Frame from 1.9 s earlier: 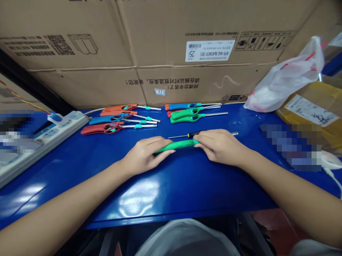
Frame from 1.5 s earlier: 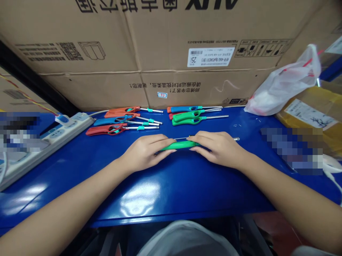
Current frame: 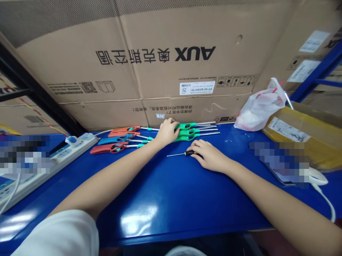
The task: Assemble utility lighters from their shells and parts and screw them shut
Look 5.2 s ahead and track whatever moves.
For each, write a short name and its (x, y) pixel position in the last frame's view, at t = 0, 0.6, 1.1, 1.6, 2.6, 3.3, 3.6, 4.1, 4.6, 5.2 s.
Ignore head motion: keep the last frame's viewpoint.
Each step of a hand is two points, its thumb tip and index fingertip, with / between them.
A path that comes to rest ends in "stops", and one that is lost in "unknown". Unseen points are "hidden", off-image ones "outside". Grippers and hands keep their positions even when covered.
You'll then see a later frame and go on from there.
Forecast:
green utility lighter: (187, 137) (193, 141) stops
red lighter cover shell: (106, 148) (106, 148) (109, 150) (110, 153) (152, 158) (150, 161) (154, 163) (166, 166) stops
red lighter base shell: (107, 150) (107, 150) (112, 152) (150, 168) (174, 173) (174, 176) (174, 176) (174, 179) (175, 175) (175, 178)
metal nozzle tube with wires: (137, 146) (143, 151) (147, 155) (178, 174) (201, 166) (193, 172) (192, 172) (188, 170) (188, 169) (192, 169)
teal lighter trigger: (118, 149) (118, 149) (138, 159) (158, 169) (187, 172) (187, 175) (187, 175) (188, 176) (188, 173) (192, 177)
clear fuel tank: hidden hidden hidden (144, 163) (169, 171) (170, 174) (170, 174) (168, 176) (171, 170) (171, 173)
blue lighter with loose shell: (120, 139) (120, 139) (120, 139) (120, 139) (120, 139) (133, 147) (128, 150) stops
black and yellow screwdriver: (186, 154) (192, 146) stops
left hand: (179, 128)/(180, 125) (151, 145)/(155, 142) (147, 153)/(150, 154) (145, 154)/(151, 148) (158, 162)/(161, 154) (131, 147)/(141, 142) (160, 168)/(164, 160) (172, 179)/(173, 171) (169, 173)/(174, 172) (169, 174)/(176, 174)
right hand: (192, 154)/(186, 154) (198, 146)/(194, 146) (195, 150)/(190, 144) (184, 177)/(187, 173) (205, 168)/(202, 167) (191, 175)/(188, 174) (188, 179)/(187, 173) (190, 172)/(183, 168) (189, 171)/(187, 171) (187, 172)/(187, 176)

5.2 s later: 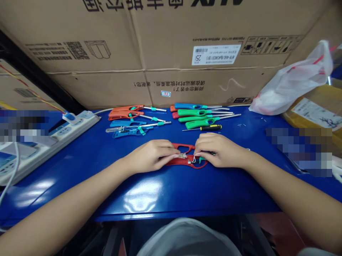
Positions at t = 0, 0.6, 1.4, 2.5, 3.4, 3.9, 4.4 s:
red lighter cover shell: (177, 147) (174, 144) (183, 144) (182, 140) (182, 137) stops
red lighter base shell: (185, 161) (190, 164) (190, 164) (190, 164) (189, 165) (182, 150) (181, 148)
metal nozzle tube with wires: (214, 153) (215, 148) (214, 142) (213, 140) (215, 144) (218, 145) (215, 150)
teal lighter trigger: (201, 160) (204, 162) (199, 144) (197, 146) stops
clear fuel tank: (178, 156) (176, 159) (176, 146) (178, 153) (178, 144) stops
left hand: (177, 157)/(184, 157) (164, 146)/(173, 141) (179, 156)/(185, 153) (175, 152)/(180, 146) (185, 170)/(185, 160) (177, 157)/(179, 151) (178, 154)/(182, 150)
right hand: (196, 155)/(196, 160) (198, 147)/(190, 144) (200, 148)/(200, 143) (204, 145)/(202, 142) (204, 145)/(201, 147) (208, 149)/(205, 148) (205, 154)/(205, 153)

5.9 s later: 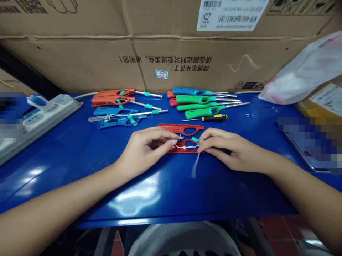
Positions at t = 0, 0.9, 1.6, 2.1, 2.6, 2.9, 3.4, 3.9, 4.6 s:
teal lighter trigger: (196, 140) (196, 140) (196, 140) (196, 140) (196, 140) (196, 140) (196, 140) (196, 140) (202, 133)
left hand: (176, 143)/(178, 139) (177, 149)/(184, 146) (177, 147)/(184, 144) (177, 147)/(184, 144) (179, 149)/(184, 145) (178, 148)/(184, 143) (179, 151)/(185, 146) stops
right hand: (208, 151)/(199, 154) (215, 154)/(206, 156) (212, 154)/(210, 158) (211, 153)/(208, 155) (207, 150)/(207, 156) (205, 150)/(206, 155) (202, 156)/(198, 156) (202, 156)/(197, 156) (204, 134)/(202, 132)

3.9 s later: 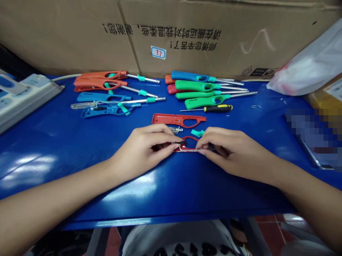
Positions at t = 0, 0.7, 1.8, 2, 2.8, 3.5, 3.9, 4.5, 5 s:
teal lighter trigger: (198, 133) (204, 125) (204, 133) (205, 128) (201, 135) (193, 145) (192, 146) (191, 145) (189, 144)
left hand: (176, 146)/(184, 141) (174, 145)/(185, 141) (178, 145)/(183, 142) (178, 145)/(182, 142) (178, 146)/(182, 142) (178, 147)/(185, 141) (179, 147)/(186, 142) (182, 152)/(187, 141) (177, 154)/(184, 142)
right hand: (202, 151)/(197, 151) (207, 127)/(204, 124) (198, 140)/(200, 130) (202, 135)/(201, 123) (196, 139)/(195, 135) (191, 145)/(188, 140) (189, 145)/(189, 140) (189, 144)/(189, 139) (188, 142)/(189, 139)

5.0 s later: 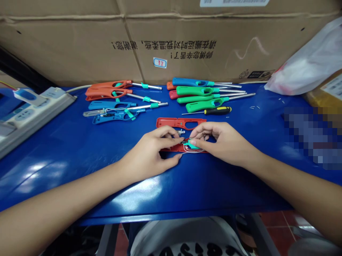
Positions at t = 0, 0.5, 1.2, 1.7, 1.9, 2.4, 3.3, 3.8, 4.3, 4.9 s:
right hand: (190, 143)/(191, 140) (197, 141)/(196, 142) (203, 153)/(204, 154) (203, 153)/(198, 159) (203, 149)/(198, 158) (204, 150)/(203, 153) (205, 150)/(199, 155) (205, 149)/(200, 157) (206, 151)/(203, 155) (206, 152)/(201, 157)

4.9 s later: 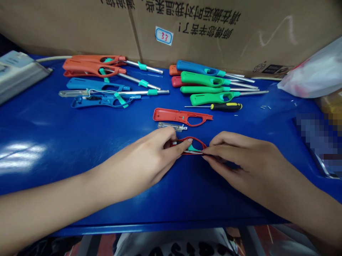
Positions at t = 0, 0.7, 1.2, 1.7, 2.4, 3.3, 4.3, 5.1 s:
metal nozzle tube with wires: (227, 155) (227, 154) (227, 151) (227, 151) (230, 163) hidden hidden hidden
left hand: (183, 157)/(191, 146) (184, 157)/(192, 144) (182, 157)/(193, 145) (182, 157)/(192, 145) (180, 159)/(192, 146) (183, 159)/(190, 149) (179, 158)/(186, 145) (173, 146)/(179, 144)
right hand: (211, 155)/(203, 160) (217, 159)/(207, 166) (219, 154)/(210, 158) (220, 151)/(214, 153) (224, 162)/(220, 166) unknown

